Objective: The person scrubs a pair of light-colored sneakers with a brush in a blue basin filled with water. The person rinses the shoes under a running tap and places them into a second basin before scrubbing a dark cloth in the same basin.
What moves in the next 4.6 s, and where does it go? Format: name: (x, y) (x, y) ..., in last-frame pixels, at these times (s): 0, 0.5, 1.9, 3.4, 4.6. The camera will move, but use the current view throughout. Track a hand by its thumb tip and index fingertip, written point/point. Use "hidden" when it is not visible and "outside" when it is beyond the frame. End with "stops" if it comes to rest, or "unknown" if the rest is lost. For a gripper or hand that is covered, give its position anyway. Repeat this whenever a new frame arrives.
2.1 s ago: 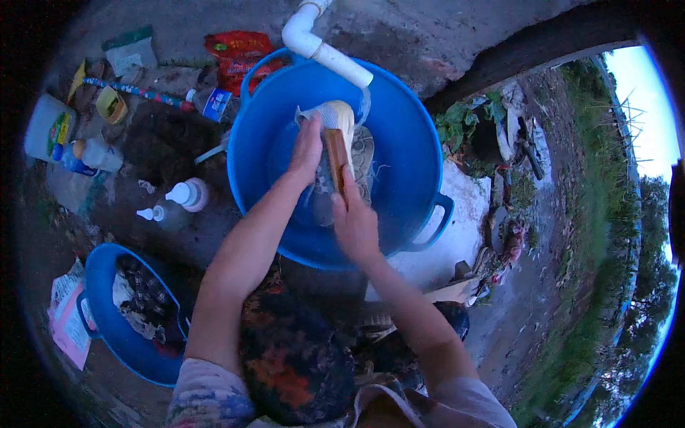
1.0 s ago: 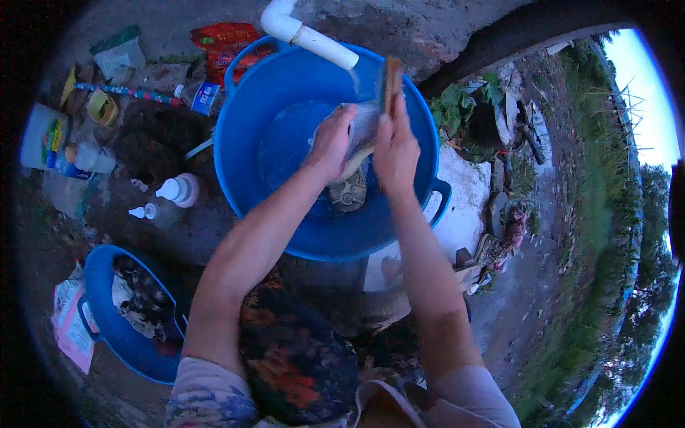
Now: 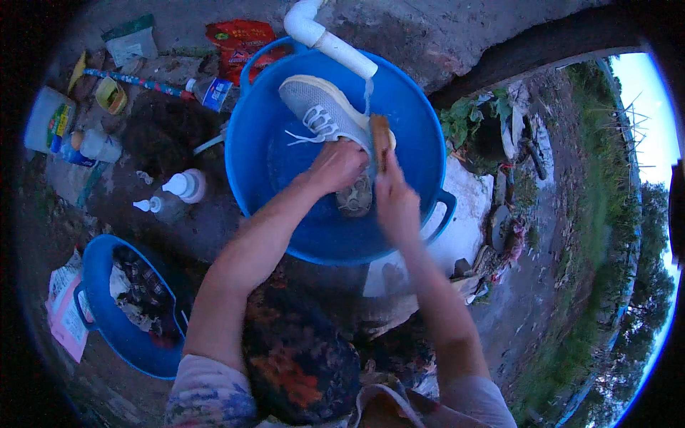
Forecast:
wooden scrub brush: (381, 147) (398, 134) (386, 108) (393, 164) (402, 145)
light gray sneaker with cream sole: (332, 112) (348, 126) (357, 145) (348, 134) (371, 146)
left hand: (359, 162)/(364, 157) (358, 175)/(360, 168) (302, 104)/(297, 103) (324, 109)/(351, 115) (348, 119)/(364, 127)
right hand: (380, 177)/(390, 154) (385, 154)/(410, 128) (378, 121)/(387, 99) (396, 176)/(402, 148) (391, 148)/(397, 136)

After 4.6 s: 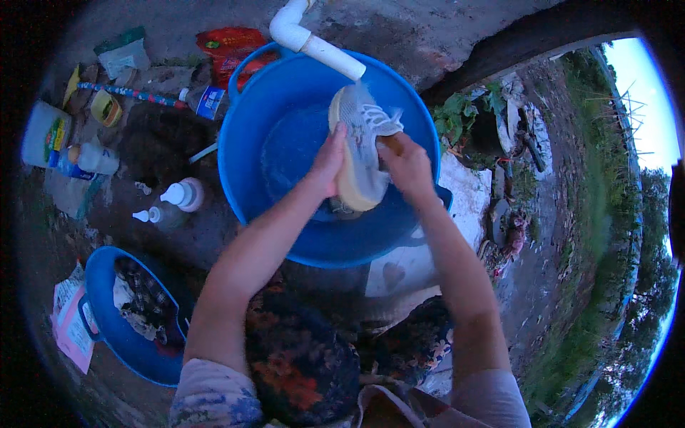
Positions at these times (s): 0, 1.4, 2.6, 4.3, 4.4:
wooden scrub brush: (392, 144) (374, 117) (363, 134) (354, 183) (355, 183)
light gray sneaker with cream sole: (361, 147) (346, 204) (336, 149) stops
left hand: (336, 121)/(353, 129) (332, 131)/(341, 137) (318, 130)/(337, 134) (316, 120)/(331, 118) (312, 117)/(333, 118)
right hand: (381, 148)/(386, 136) (398, 149)/(396, 116) (369, 168)/(378, 147) (347, 169)/(348, 168) (347, 169)/(348, 169)

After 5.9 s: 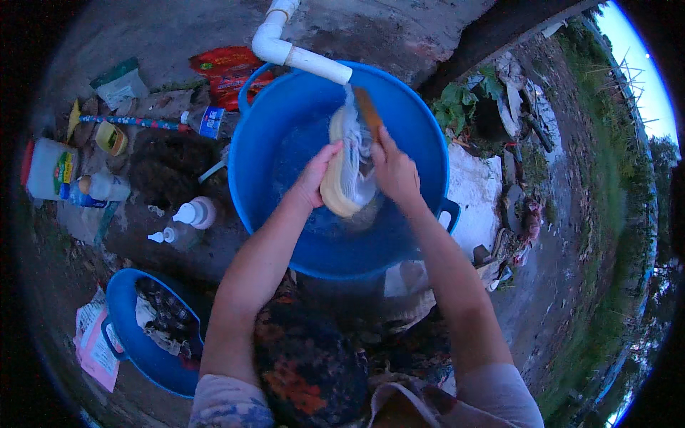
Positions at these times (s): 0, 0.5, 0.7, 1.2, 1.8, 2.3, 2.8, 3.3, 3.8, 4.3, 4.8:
wooden scrub brush: (370, 118) (344, 139) (367, 120) (376, 149) (414, 145) (411, 146) (431, 152) (423, 150) (415, 146) (360, 139) (374, 122)
light gray sneaker with cream sole: (349, 160) (323, 151) (345, 157) (341, 148) (316, 150) (302, 153) (312, 156) (304, 161) (304, 161) (339, 152) (348, 165)
left hand: (332, 141)/(351, 147) (316, 133)/(334, 135) (324, 135)/(343, 137) (311, 127)/(333, 127) (323, 170)/(311, 134) (312, 163)/(298, 132) (320, 183)/(309, 148) (313, 182)/(304, 150) (318, 162)/(303, 139) (322, 132)/(344, 135) (330, 138)/(350, 144)
right hand: (367, 154)/(377, 134) (358, 168)/(364, 146) (371, 155)/(379, 139) (374, 199)/(381, 179) (422, 200)/(433, 168) (416, 199)/(437, 168) (425, 209)/(448, 177) (423, 205)/(446, 173) (413, 198)/(441, 166) (368, 174)/(379, 148) (366, 158)/(378, 138)

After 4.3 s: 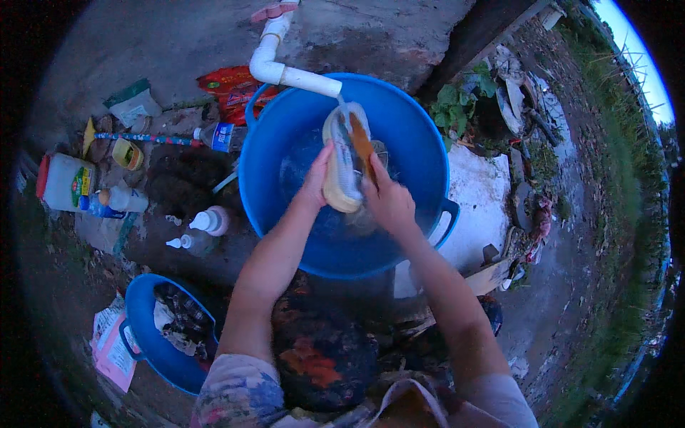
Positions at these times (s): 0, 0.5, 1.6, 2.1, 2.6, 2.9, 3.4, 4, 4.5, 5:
wooden scrub brush: (362, 146) (374, 128) (347, 153) (391, 159) (438, 147) (435, 147) (439, 147) (396, 138) (427, 144) (427, 144)
light gray sneaker with cream sole: (344, 158) (354, 171) (337, 161) (325, 150) (328, 156) (324, 124) (321, 84) (363, 166) (342, 150) (345, 152)
left hand: (327, 141)/(348, 142) (334, 146)/(355, 151) (322, 140)/(343, 143) (311, 134)/(328, 133) (301, 142)/(328, 139) (317, 133)/(324, 120) (307, 88)/(317, 76) (349, 144)/(357, 146) (349, 180)/(362, 123) (351, 182)/(368, 121)
right hand: (370, 178)/(381, 153) (369, 163)/(379, 143) (358, 197)/(366, 171) (401, 204)/(409, 174) (428, 198)/(450, 170) (425, 200)/(447, 171) (429, 202)/(449, 174) (407, 187)/(419, 155) (422, 191)/(441, 164) (416, 190)/(440, 163)

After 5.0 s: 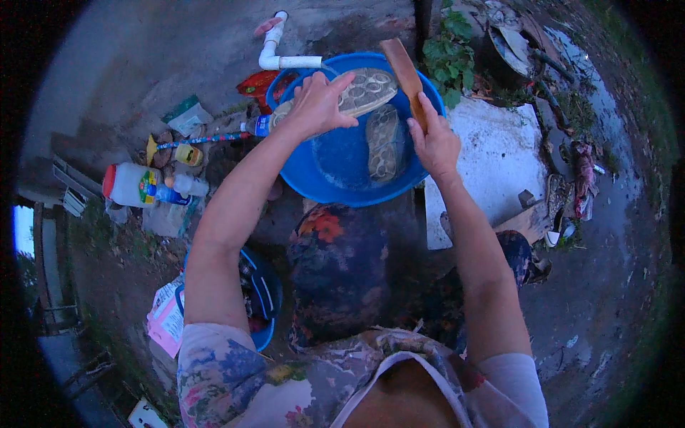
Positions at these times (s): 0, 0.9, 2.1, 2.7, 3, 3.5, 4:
wooden scrub brush: (406, 81) (400, 98) (356, 143) (409, 82) (408, 95) (415, 90) (405, 87)
light gray sneaker with cream sole: (340, 102) (359, 140) (362, 134) (386, 125) (407, 127) (389, 131) (209, 261)
left hand: (351, 124)/(353, 76) (367, 143)/(345, 133) (353, 125)/(358, 127) (360, 107)/(379, 109) (399, 101)/(412, 108) (386, 113)/(377, 111) (198, 256)/(205, 247)
right hand: (411, 123)/(423, 94) (414, 136)/(417, 108) (372, 177)/(374, 149) (403, 117)/(417, 103) (422, 117)/(431, 105) (424, 131)/(434, 104) (409, 129)/(419, 100)

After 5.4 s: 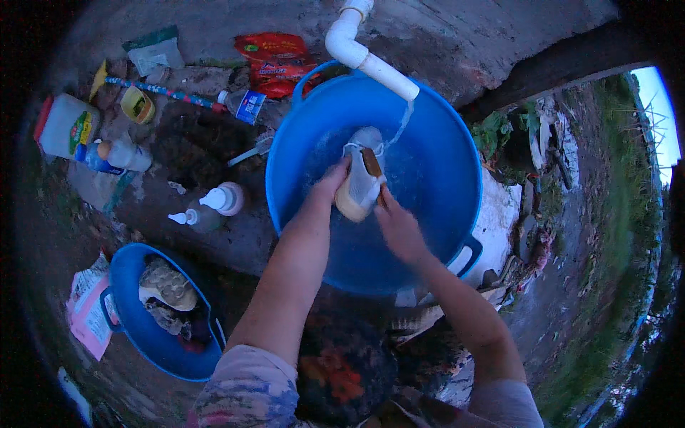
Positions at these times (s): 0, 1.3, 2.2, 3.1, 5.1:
wooden scrub brush: (374, 171) (413, 174) (382, 166) (403, 164) (399, 156)
light gray sneaker with cream sole: (360, 174) (381, 189) (374, 174) (357, 174) (364, 179)
left hand: (353, 153)/(360, 163) (370, 203)/(368, 201) (365, 148)/(380, 156) (363, 143)/(383, 149) (365, 137)/(375, 141)
right hand: (380, 202)/(387, 182) (418, 197)/(428, 188) (389, 190)/(402, 181) (403, 184)/(418, 173) (400, 187)/(416, 170)

